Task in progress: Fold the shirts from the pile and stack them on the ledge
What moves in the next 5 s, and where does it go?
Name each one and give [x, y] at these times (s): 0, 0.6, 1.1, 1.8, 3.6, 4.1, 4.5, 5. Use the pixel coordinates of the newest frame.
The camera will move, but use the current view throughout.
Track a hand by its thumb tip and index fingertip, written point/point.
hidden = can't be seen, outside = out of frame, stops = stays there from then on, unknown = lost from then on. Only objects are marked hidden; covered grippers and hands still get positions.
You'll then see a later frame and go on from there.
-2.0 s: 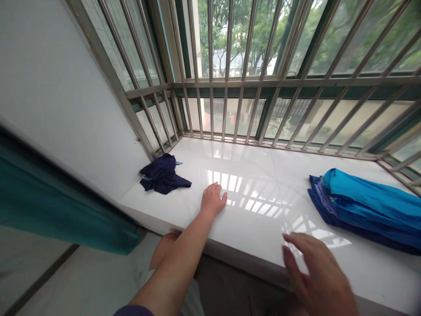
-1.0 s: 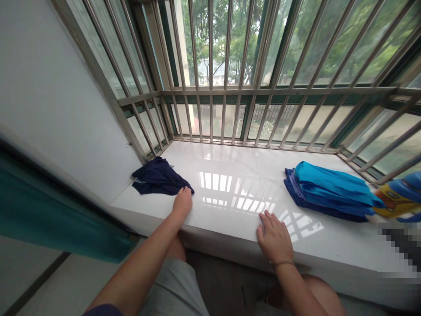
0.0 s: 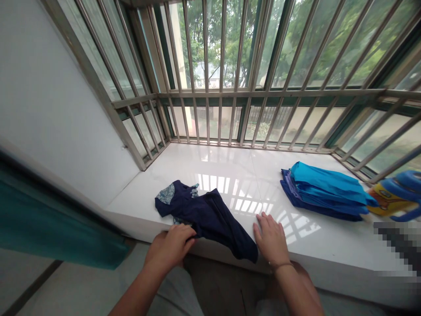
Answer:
navy T-shirt with patterned sleeves: [199, 219] [193, 232] [205, 234] [218, 256] [224, 260] [225, 261] [229, 268] [229, 228]
right hand: [257, 224]/[256, 217] [196, 284]/[196, 285] [232, 248]/[226, 233] [250, 252]/[248, 250] [273, 274]/[270, 252] [295, 268]/[285, 257] unknown

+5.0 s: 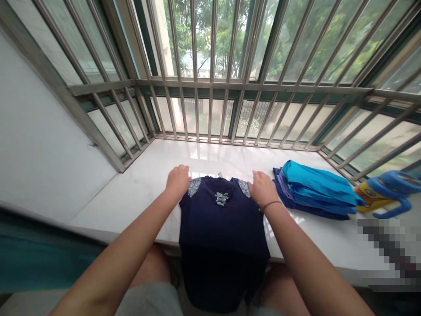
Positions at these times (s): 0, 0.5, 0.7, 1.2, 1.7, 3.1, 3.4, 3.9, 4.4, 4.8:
navy T-shirt with patterned sleeves: [221, 239] [221, 227] [220, 226] [220, 224] [220, 226] [225, 224] [223, 224] [226, 219] [231, 217] [231, 222]
left hand: [191, 177]/[190, 170] [210, 206]/[206, 192] [199, 193]/[199, 186] [194, 189]/[188, 189] [201, 186]/[196, 188] [205, 192]/[201, 185] [203, 191]/[201, 184] [207, 183]/[205, 181] [204, 221]/[211, 220] [195, 217]/[204, 213]
right hand: [249, 182]/[251, 171] [235, 205]/[240, 195] [249, 198]/[250, 193] [255, 193]/[257, 194] [244, 190]/[244, 191] [247, 197]/[250, 196] [250, 198]/[255, 197] [246, 183]/[246, 183] [270, 217]/[259, 214] [269, 225]/[259, 221]

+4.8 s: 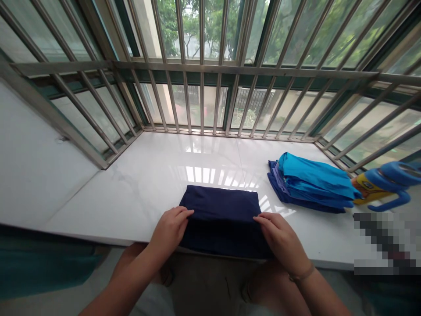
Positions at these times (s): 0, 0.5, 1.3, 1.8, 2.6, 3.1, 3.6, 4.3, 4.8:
navy T-shirt with patterned sleeves: [222, 219] [220, 220] [220, 220] [223, 219] [231, 207] [232, 207] [227, 236] [227, 212] [230, 225]
left hand: [184, 215]/[194, 211] [176, 229]/[187, 225] [181, 235]/[186, 235] [168, 243]/[185, 229] [201, 263]/[206, 241] [200, 244]/[211, 227] [188, 269]/[200, 268] [210, 187]/[208, 184] [220, 199]/[219, 196]
right hand: [263, 222]/[252, 218] [260, 242]/[248, 235] [266, 239]/[258, 235] [203, 258]/[203, 235] [259, 220]/[248, 212] [247, 251]/[230, 238] [256, 280]/[244, 271] [242, 193]/[244, 186] [240, 206]/[244, 209]

